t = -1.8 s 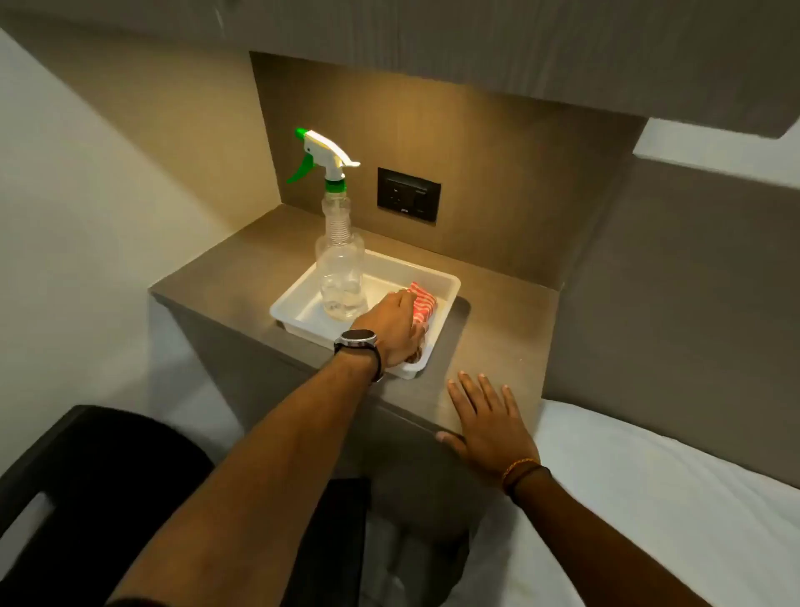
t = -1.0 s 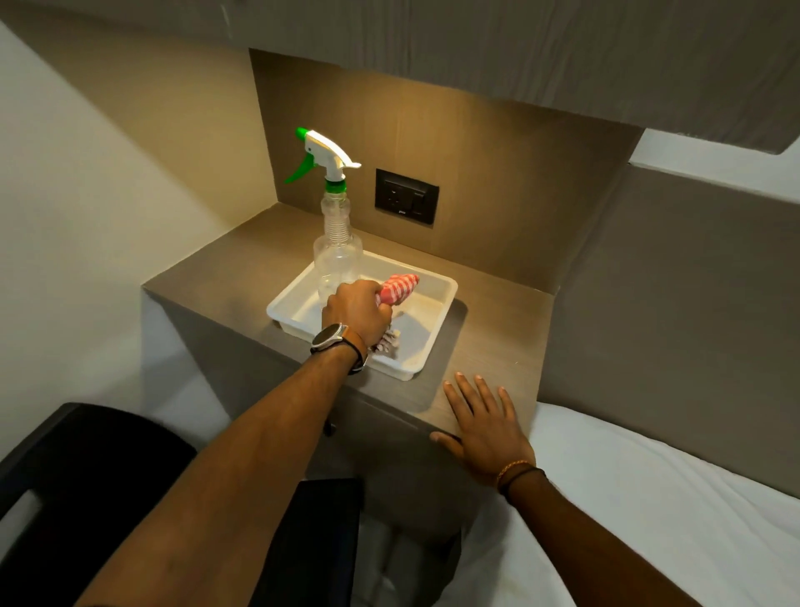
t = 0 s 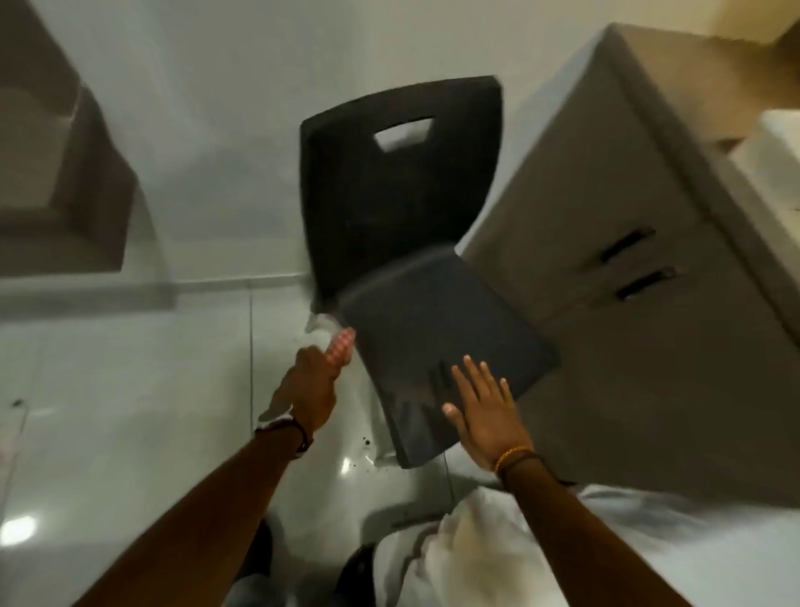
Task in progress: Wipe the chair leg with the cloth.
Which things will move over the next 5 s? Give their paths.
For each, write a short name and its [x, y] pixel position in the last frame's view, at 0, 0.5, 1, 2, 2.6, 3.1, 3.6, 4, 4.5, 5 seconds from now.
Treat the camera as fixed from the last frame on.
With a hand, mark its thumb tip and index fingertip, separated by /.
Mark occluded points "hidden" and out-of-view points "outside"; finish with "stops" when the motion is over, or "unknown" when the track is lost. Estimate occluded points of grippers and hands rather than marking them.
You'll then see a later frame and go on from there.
red and white checked cloth: [339, 349] [374, 469] [408, 476] [410, 477] [379, 456] [398, 473] [383, 453] [402, 478] [382, 453] [397, 461]
left hand: [344, 349]/[334, 353] [390, 470]/[388, 488] [398, 456]/[396, 441] [395, 460]/[396, 437] [378, 462]/[379, 459] [387, 454]/[393, 438] [382, 455]/[389, 456] [399, 464]/[408, 440] [378, 463]/[383, 454] [390, 463]/[395, 444]
right hand: [447, 402]/[457, 365] [408, 414]/[407, 383] stops

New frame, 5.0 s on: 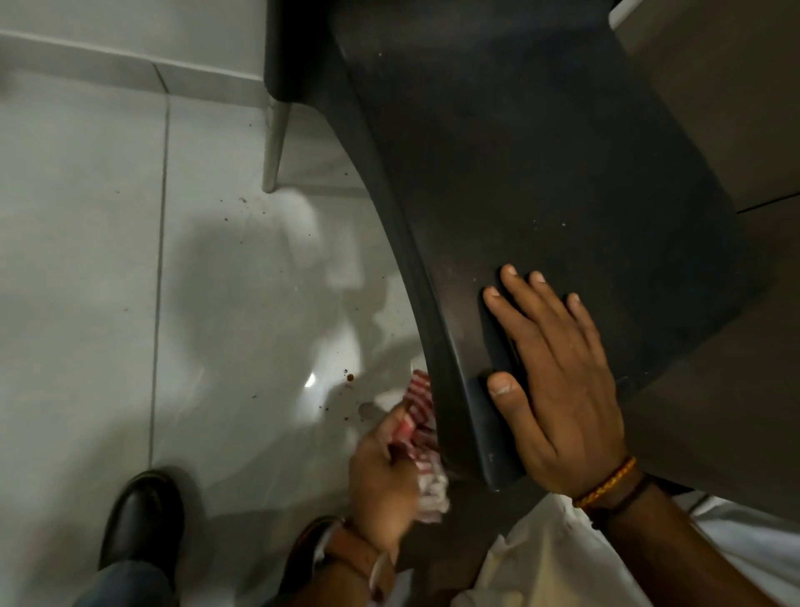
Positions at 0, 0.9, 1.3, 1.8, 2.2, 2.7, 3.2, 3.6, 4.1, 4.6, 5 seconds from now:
red and white checked cloth: [421, 438] [394, 423] [443, 474] [205, 193] [275, 99] [265, 149] [274, 100] [263, 162] [276, 109] [263, 171] [271, 100]
left hand: [406, 441]/[420, 405] [384, 427]/[394, 411] [427, 462]/[441, 419] [196, 185]/[216, 182] [257, 67]/[266, 72] [259, 157]/[270, 146] [263, 69]/[271, 78] [269, 154]/[276, 163] [262, 84]/[271, 80] [274, 165]/[274, 180] [261, 77]/[263, 65]
right hand: [498, 359]/[493, 287] [497, 362]/[492, 288] [488, 358]/[483, 293] [366, 94]/[388, 51] [364, 93]/[388, 51] [356, 74]/[381, 43] [352, 84]/[378, 43] [341, 56]/[362, 22] [344, 79]/[368, 31] [342, 75]/[372, 28] [332, 86]/[364, 28]

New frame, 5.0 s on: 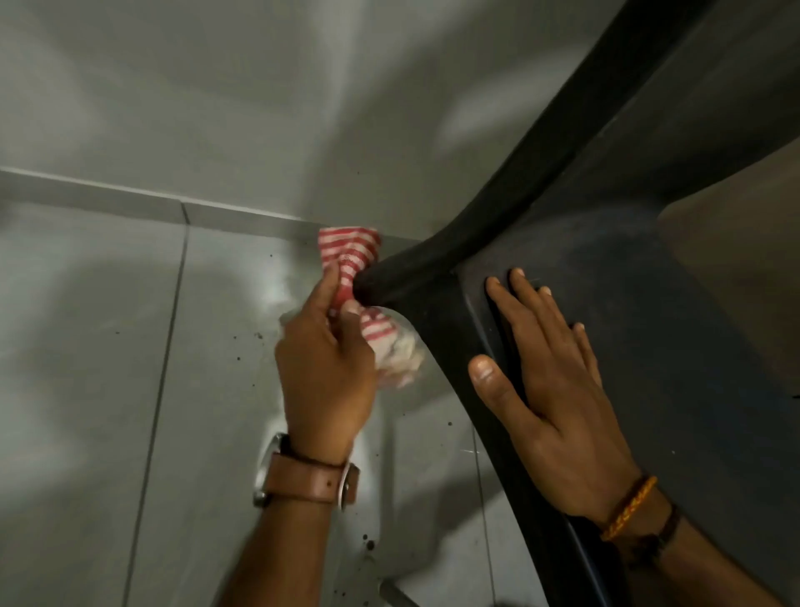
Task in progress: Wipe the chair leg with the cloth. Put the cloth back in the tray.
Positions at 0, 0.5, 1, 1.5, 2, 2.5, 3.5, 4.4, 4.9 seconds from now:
red and white checked cloth: [358, 308] [287, 313] [352, 304] [301, 308] [324, 301] [302, 311] hidden hidden hidden
left hand: [353, 291]/[349, 269] [289, 331]/[284, 320] [344, 302]/[332, 270] [301, 328]/[302, 312] [314, 294]/[316, 282] [300, 308]/[296, 304] unknown
right hand: [478, 356]/[488, 273] [483, 365]/[490, 273] [465, 376]/[490, 272] [471, 391]/[492, 266] [467, 400]/[489, 271] [472, 402]/[498, 267] unknown

